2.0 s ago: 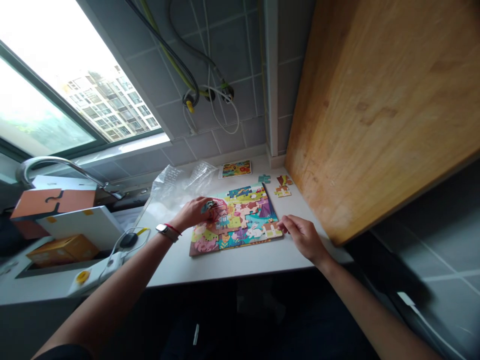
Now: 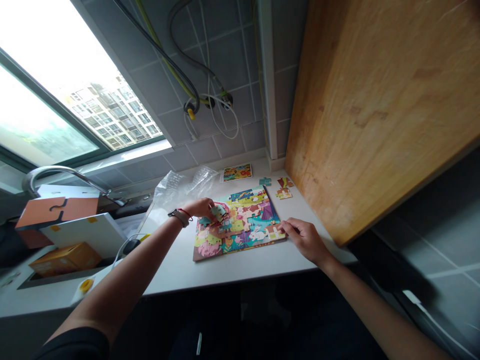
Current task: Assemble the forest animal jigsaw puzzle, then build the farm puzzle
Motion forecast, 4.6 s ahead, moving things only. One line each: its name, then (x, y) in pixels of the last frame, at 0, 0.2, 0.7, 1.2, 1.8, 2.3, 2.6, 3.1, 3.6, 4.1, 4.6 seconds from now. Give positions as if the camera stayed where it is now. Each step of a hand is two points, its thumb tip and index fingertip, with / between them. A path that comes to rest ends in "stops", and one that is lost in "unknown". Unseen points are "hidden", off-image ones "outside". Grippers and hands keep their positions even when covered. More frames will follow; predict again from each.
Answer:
teal puzzle piece: (215, 213) (214, 213) (213, 213) (210, 213) (214, 215) (196, 219) (192, 219) (189, 211) (189, 208) (191, 212) (194, 213)
pale green and sky-blue puzzle piece: (221, 210) (220, 210) (219, 210) (217, 209) (222, 203) (203, 206) (199, 207) (194, 196) (191, 194) (194, 196) (198, 198)
left hand: (215, 222)/(213, 211) (214, 222)/(213, 210) (214, 222)/(210, 211) (218, 217)/(209, 212) (222, 206)/(222, 208) (203, 211)/(210, 209) (199, 211)/(206, 210) (190, 198)/(200, 199) (186, 196)/(196, 197) (191, 199)/(200, 199) (195, 201)/(204, 200)
right hand: (281, 221)/(279, 233) (281, 221)/(279, 233) (282, 221)/(280, 233) (281, 222)/(280, 233) (271, 225)/(268, 231) (216, 214)/(215, 216) (209, 215)/(209, 218) (208, 225)/(214, 215) (214, 224)/(215, 220) (265, 208)/(258, 200) (271, 210)/(259, 206)

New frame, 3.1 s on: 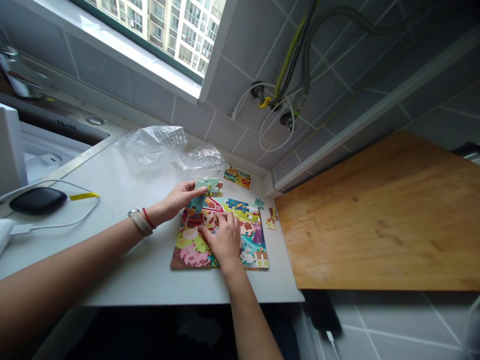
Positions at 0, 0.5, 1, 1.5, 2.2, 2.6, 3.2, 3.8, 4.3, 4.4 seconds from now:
teal puzzle piece: (197, 202) (194, 197) (198, 205) (201, 208) (202, 211) (202, 211) (191, 192) (192, 194) (202, 213) (205, 219)
pale green and sky-blue puzzle piece: (211, 187) (204, 181) (211, 187) (213, 192) (214, 195) (214, 195) (201, 175) (200, 177) (216, 196) (219, 203)
left hand: (211, 190)/(208, 191) (202, 182)/(201, 184) (209, 191)/(209, 191) (212, 195)/(213, 195) (214, 199)/(216, 198) (215, 199)/(219, 197) (201, 179)/(199, 180) (200, 180)/(196, 181) (217, 200)/(216, 200) (219, 206)/(217, 206)
right hand: (201, 225)/(211, 215) (207, 226)/(210, 221) (261, 234)/(257, 222) (261, 235)/(252, 226) (254, 236)/(251, 229) (254, 236)/(251, 228) (254, 236)/(252, 227) (253, 237)/(250, 227) (238, 220)/(237, 209) (230, 213)/(233, 200)

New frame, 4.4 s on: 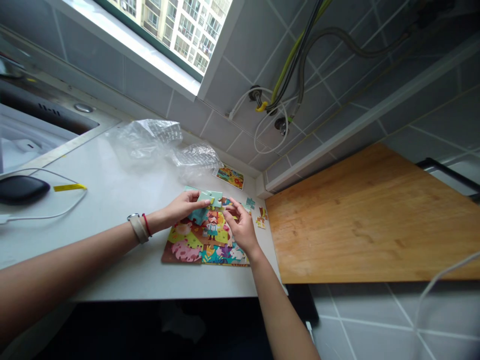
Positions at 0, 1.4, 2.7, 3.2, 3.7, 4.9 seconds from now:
white fence puzzle piece: (237, 253) (254, 217) (248, 231) (241, 251) stops
right hand: (223, 211)/(226, 198) (252, 220)/(259, 222) (250, 228)/(250, 224) (245, 250)/(243, 243) (244, 266)/(243, 244) (242, 262)/(239, 247)

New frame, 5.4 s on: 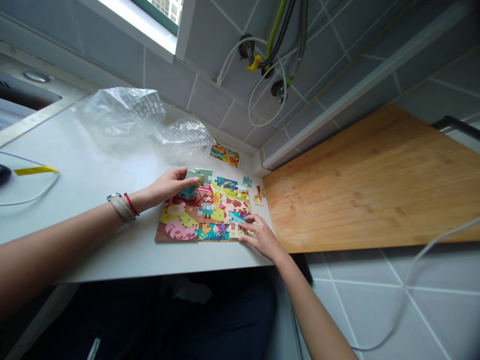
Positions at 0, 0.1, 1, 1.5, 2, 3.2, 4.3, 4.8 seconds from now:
pale green and sky-blue puzzle piece: (202, 177) (202, 177) (203, 177) (203, 177) (202, 177) (223, 184) (202, 193) (204, 195)
right hand: (239, 238)/(236, 224) (240, 238)/(236, 224) (238, 238)/(237, 223) (242, 242)/(240, 223) (251, 239)/(250, 227) (227, 182)/(228, 178) (210, 193)/(207, 185) (209, 198)/(203, 186)

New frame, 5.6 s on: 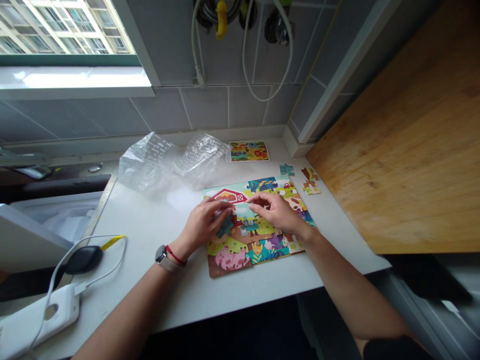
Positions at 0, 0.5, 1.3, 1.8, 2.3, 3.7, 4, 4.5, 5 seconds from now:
left hand: (230, 210)/(233, 208) (235, 215)/(238, 211) (236, 219)/(236, 217) (236, 216)/(236, 214) (234, 213)/(235, 213) (232, 214)/(234, 215) (231, 214)/(233, 214) (233, 215)/(228, 218) (238, 221)/(237, 222)
right hand: (249, 205)/(246, 205) (247, 206)/(245, 203) (244, 224)/(237, 204) (246, 221)/(237, 202) (245, 220)/(239, 201) (309, 218)/(303, 198) (313, 219)/(306, 199) (308, 228)/(299, 208) (308, 222)/(301, 202)

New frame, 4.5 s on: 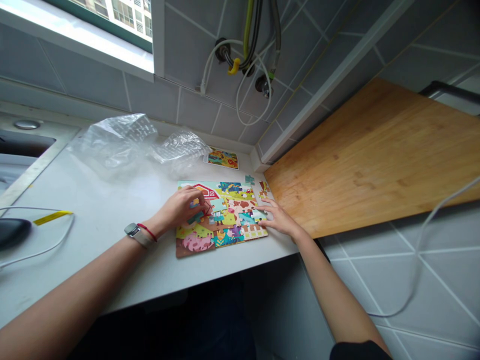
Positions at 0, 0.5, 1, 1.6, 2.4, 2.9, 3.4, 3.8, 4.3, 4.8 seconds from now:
pale green and sky-blue puzzle piece: (218, 206) (218, 206) (218, 206) (218, 206) (218, 206) (218, 206) (219, 204) (225, 200) (238, 185) (243, 185)
left hand: (207, 204)/(201, 206) (211, 209)/(209, 211) (209, 203)/(208, 210) (205, 197)/(207, 198) (204, 199)/(206, 201) stops
right hand: (258, 223)/(255, 208) (260, 218)/(257, 203) (260, 214)/(257, 199) (244, 195)/(241, 183) (226, 187)/(223, 180) (226, 188)/(223, 181) (221, 212)/(217, 198) (228, 199)/(229, 195) (240, 180)/(239, 181) (238, 184)/(237, 180)

